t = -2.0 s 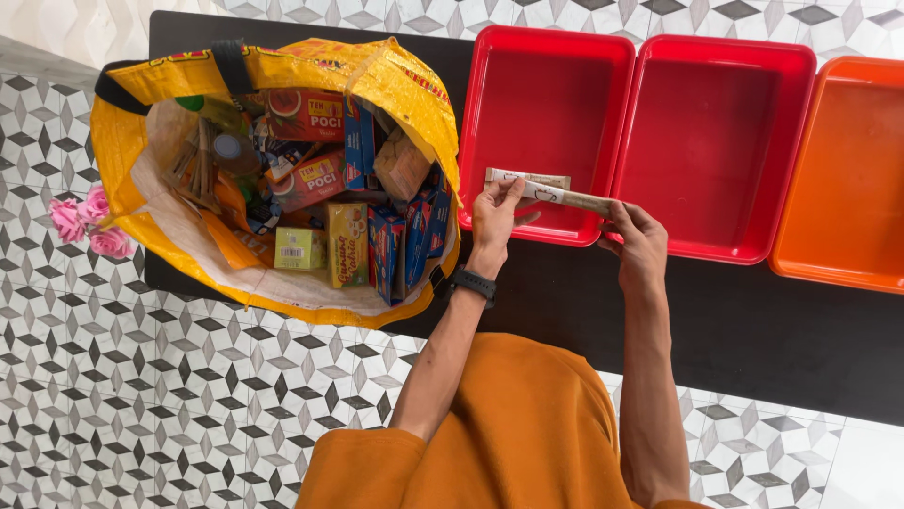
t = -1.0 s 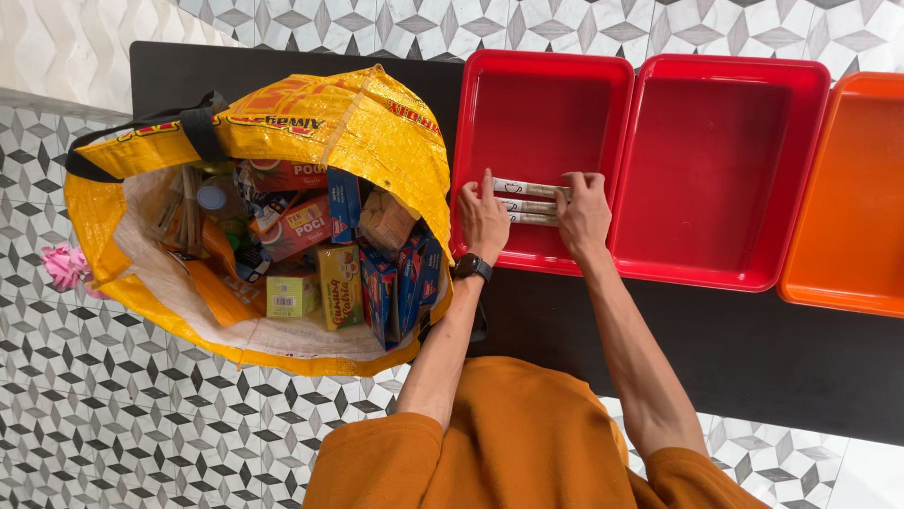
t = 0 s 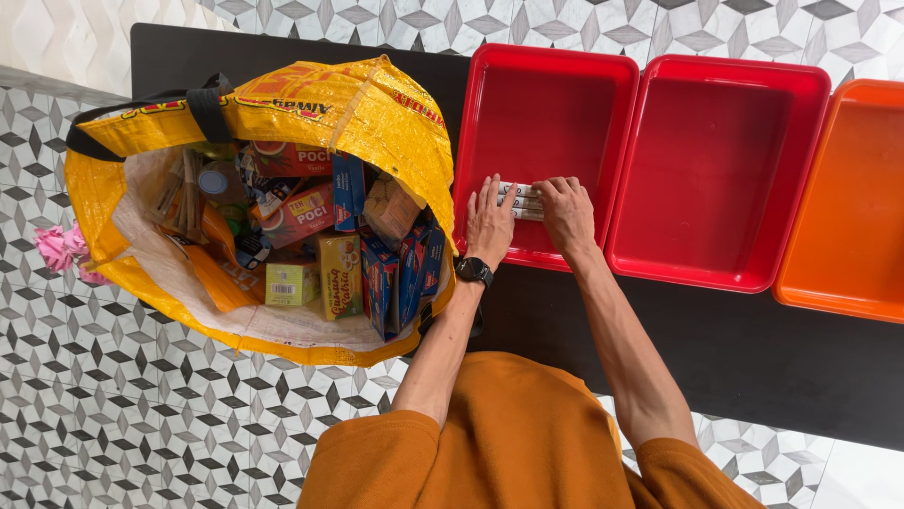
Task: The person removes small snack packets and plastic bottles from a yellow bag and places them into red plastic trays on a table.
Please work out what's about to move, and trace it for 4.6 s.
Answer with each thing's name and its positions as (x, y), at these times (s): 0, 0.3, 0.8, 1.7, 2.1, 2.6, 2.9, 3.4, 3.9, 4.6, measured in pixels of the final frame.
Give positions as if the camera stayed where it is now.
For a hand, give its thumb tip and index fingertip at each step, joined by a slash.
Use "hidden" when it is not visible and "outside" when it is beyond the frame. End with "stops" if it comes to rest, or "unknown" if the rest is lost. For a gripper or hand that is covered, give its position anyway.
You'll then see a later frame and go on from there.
beige and white stick packet: (527, 191) (526, 193) (519, 214) stops
beige and white stick packet: hidden hidden hidden hidden hidden hidden (162, 262) (199, 332) (224, 365) (393, 368)
left hand: (509, 214)/(513, 183) (522, 211)/(521, 182) (536, 337)/(546, 306) (185, 349)/(191, 320) (151, 324)/(143, 287) (144, 302)/(143, 268) (138, 297)/(141, 265) (153, 331)/(181, 317) (163, 363)/(198, 350) (340, 375)/(361, 354)
right hand: (541, 196)/(536, 187) (554, 195)/(550, 181) (556, 310)/(551, 297) (244, 339)/(238, 328) (132, 267)/(134, 243) (156, 267)/(171, 241) (180, 275)/(185, 268) (224, 328)/(233, 318) (271, 353)/(264, 353) (411, 360)/(397, 352)

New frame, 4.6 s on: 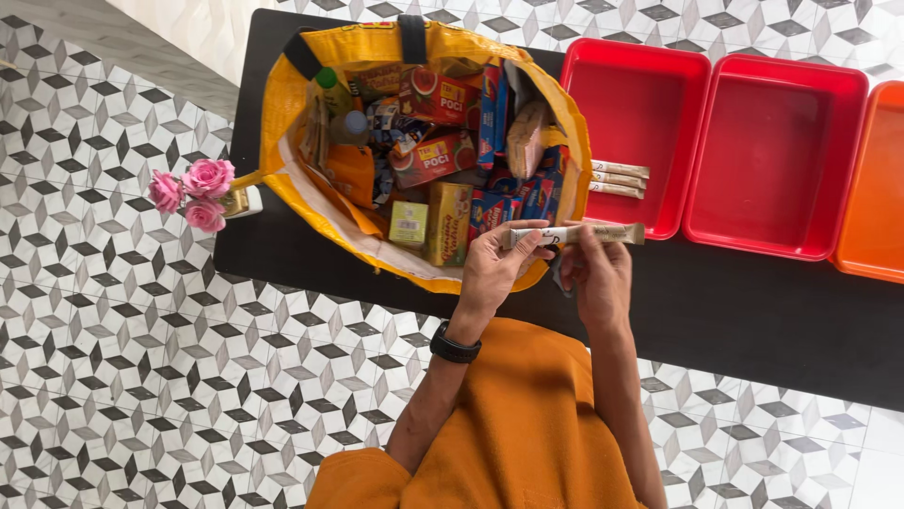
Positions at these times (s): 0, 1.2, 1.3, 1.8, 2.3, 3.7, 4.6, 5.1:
beige and white stick packet: (576, 235) (677, 245) (683, 239) (686, 239) (688, 238) (685, 218) (669, 196) (687, 159)
left hand: (535, 234)/(547, 223) (670, 252)/(661, 271) (676, 244)/(661, 265) (679, 244)/(662, 265) (681, 252)/(677, 270) (647, 224)/(648, 225) (625, 180)/(627, 185) (648, 143)/(648, 152)
right hand: (590, 229)/(570, 229) (716, 226)/(682, 219) (679, 241)/(652, 237) (730, 218)/(687, 216) (719, 213)/(680, 219) (732, 206)/(709, 207) (727, 200)/(709, 204) (751, 156)/(727, 162)

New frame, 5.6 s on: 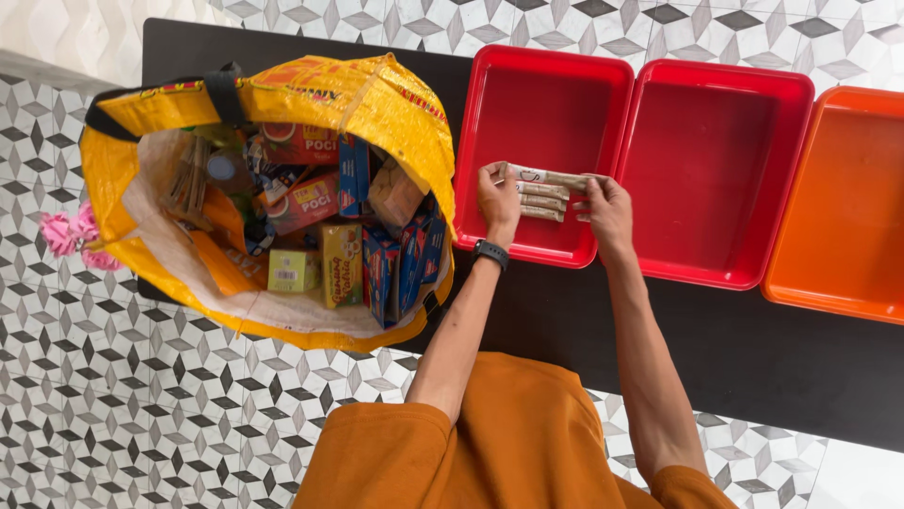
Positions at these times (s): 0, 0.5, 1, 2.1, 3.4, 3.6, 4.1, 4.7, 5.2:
beige and white stick packet: (547, 178) (528, 175) (519, 174) (515, 177) (522, 184) stops
left hand: (509, 164)/(504, 164) (492, 184)/(486, 174) (497, 198)/(488, 167) (524, 241)/(495, 181) (526, 237)/(503, 185) (522, 238)/(500, 189) (540, 262)/(543, 222) (464, 342)/(463, 295) (167, 253)/(171, 222)
right hand: (592, 179)/(581, 178) (568, 177)/(570, 183) (549, 181)/(548, 167) (532, 190)/(525, 181) (552, 205)/(578, 172) (556, 209)/(578, 177) (545, 257)/(553, 237) (469, 316)/(472, 303) (223, 284)/(219, 269)

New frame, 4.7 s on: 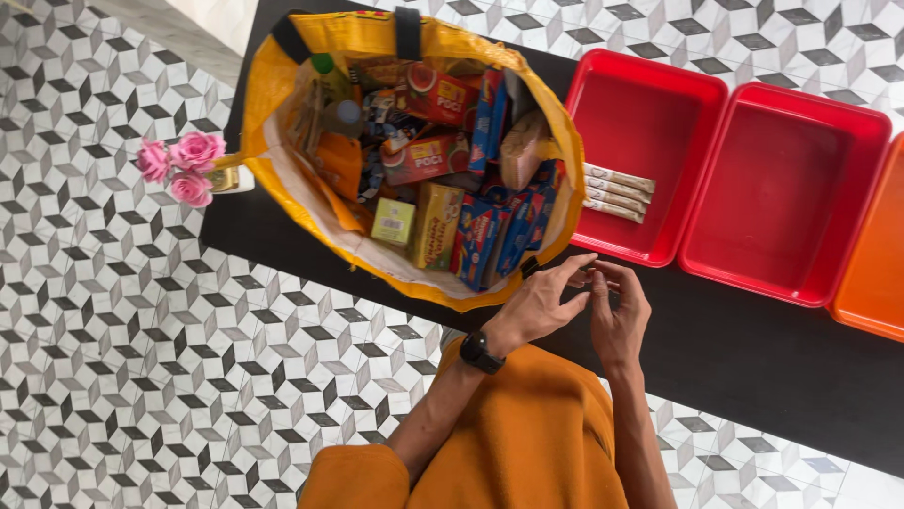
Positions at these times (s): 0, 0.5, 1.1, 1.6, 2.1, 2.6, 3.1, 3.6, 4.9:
beige and white stick packet: hidden hidden hidden (320, 146) (390, 205) (439, 239) (535, 261) (626, 278) (674, 267)
left hand: (590, 296)/(595, 251) (327, 166)/(328, 141) (295, 162)/(290, 142) (305, 162)/(296, 136) (355, 196)/(370, 186) (406, 236)/(414, 229) (513, 273)/(515, 276) (611, 288)/(605, 302) (630, 271)/(630, 275)
right hand: (596, 273)/(598, 262) (391, 197)/(389, 183) (280, 123)/(289, 122) (345, 177)/(349, 157) (415, 212)/(416, 197) (465, 237)/(451, 231) (532, 260)/(519, 247) (661, 259)/(623, 247) (731, 257)/(697, 241)

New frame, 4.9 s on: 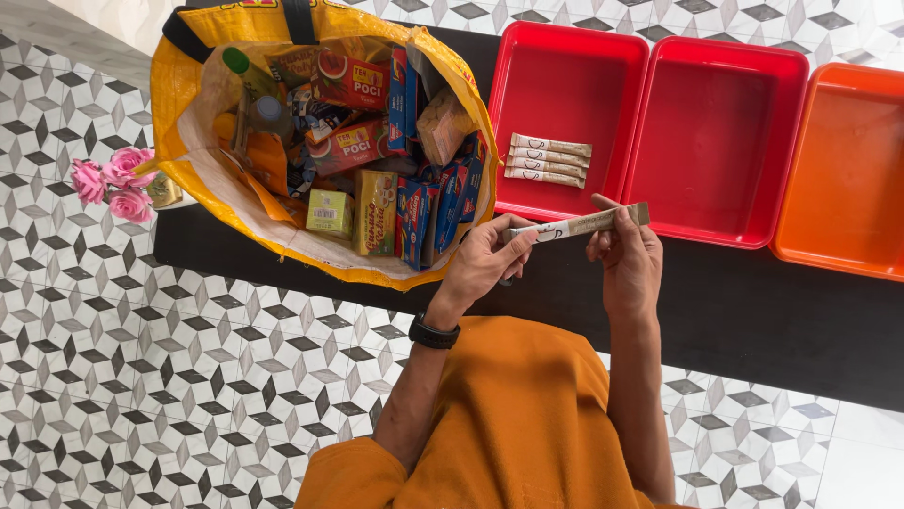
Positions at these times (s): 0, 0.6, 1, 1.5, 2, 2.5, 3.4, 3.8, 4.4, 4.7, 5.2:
beige and white stick packet: (576, 226) (560, 222) (571, 207) (585, 177) (565, 146) (546, 138) (549, 142) (548, 144) (549, 143) (543, 140) (543, 140)
left hand: (531, 236)/(538, 240) (531, 212)/(535, 209) (544, 200)/(551, 192) (550, 166)/(550, 163) (525, 139)/(525, 144) (511, 139)/(506, 138) (522, 161)/(536, 137) (528, 162)/(534, 138) (528, 163)/(532, 134) (567, 157)/(568, 129) (520, 227)/(525, 200)
right hand: (627, 209)/(598, 198) (630, 212)/(599, 202) (645, 202)/(612, 196) (643, 180)/(623, 184) (609, 145)/(602, 149) (584, 133)/(586, 133) (558, 142)/(558, 137) (557, 143)/(556, 138) (559, 142)/(561, 131) (573, 139)/(574, 126) (531, 221)/(532, 210)

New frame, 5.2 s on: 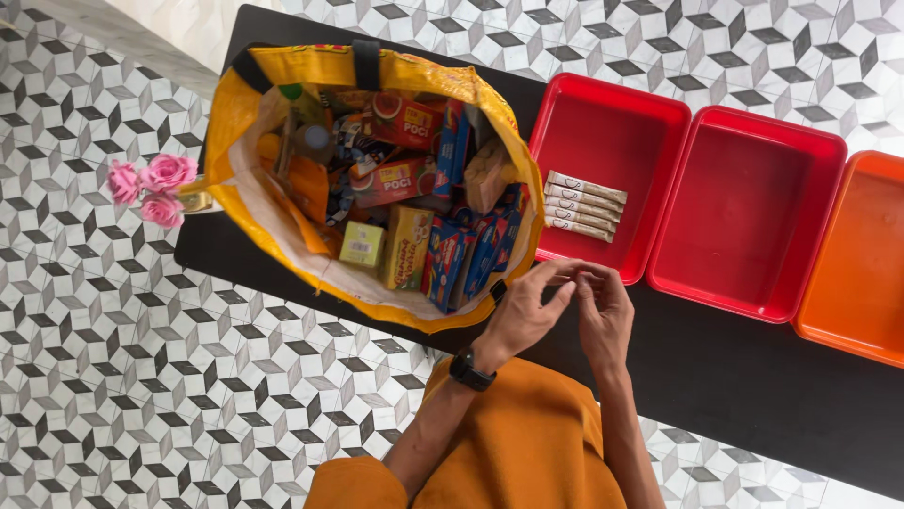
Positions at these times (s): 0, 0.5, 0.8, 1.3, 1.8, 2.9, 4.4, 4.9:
beige and white stick packet: hidden hidden hidden hidden hidden (323, 230) (346, 251) (405, 281)
left hand: (573, 286)/(580, 260) (382, 273)/(387, 252) (294, 249)/(298, 226) (273, 227)/(269, 193) (272, 206)/(266, 176) (283, 220)/(287, 225) (326, 263)/(334, 291) (389, 295)/(411, 298)
right hand: (579, 279)/(581, 267) (454, 277)/(455, 267) (411, 265)/(421, 253) (278, 189)/(286, 176) (284, 175)/(301, 172) (326, 221)/(331, 229) (352, 238)/(341, 236) (412, 271)/(399, 263)

